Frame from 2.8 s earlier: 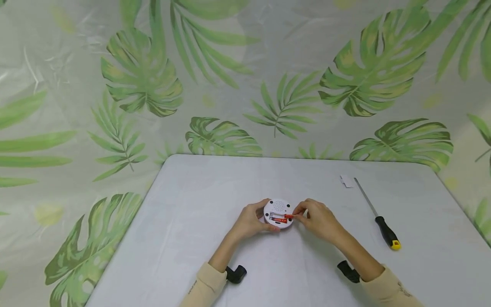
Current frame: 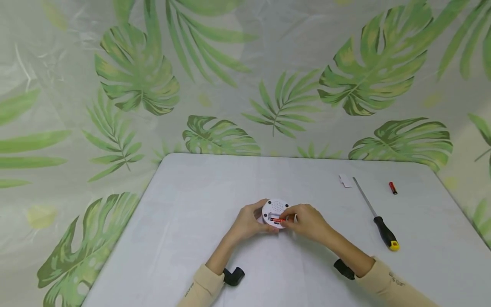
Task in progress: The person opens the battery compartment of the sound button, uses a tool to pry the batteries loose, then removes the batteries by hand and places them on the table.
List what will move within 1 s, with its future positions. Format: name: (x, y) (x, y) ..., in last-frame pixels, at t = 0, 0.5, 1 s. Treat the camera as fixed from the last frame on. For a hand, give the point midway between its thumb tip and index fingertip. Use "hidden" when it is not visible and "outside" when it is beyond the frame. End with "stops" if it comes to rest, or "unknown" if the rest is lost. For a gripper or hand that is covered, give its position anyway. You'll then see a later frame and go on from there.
red battery: (278, 221) (288, 217) (328, 201)
right hand: (284, 221) (292, 218) (334, 203)

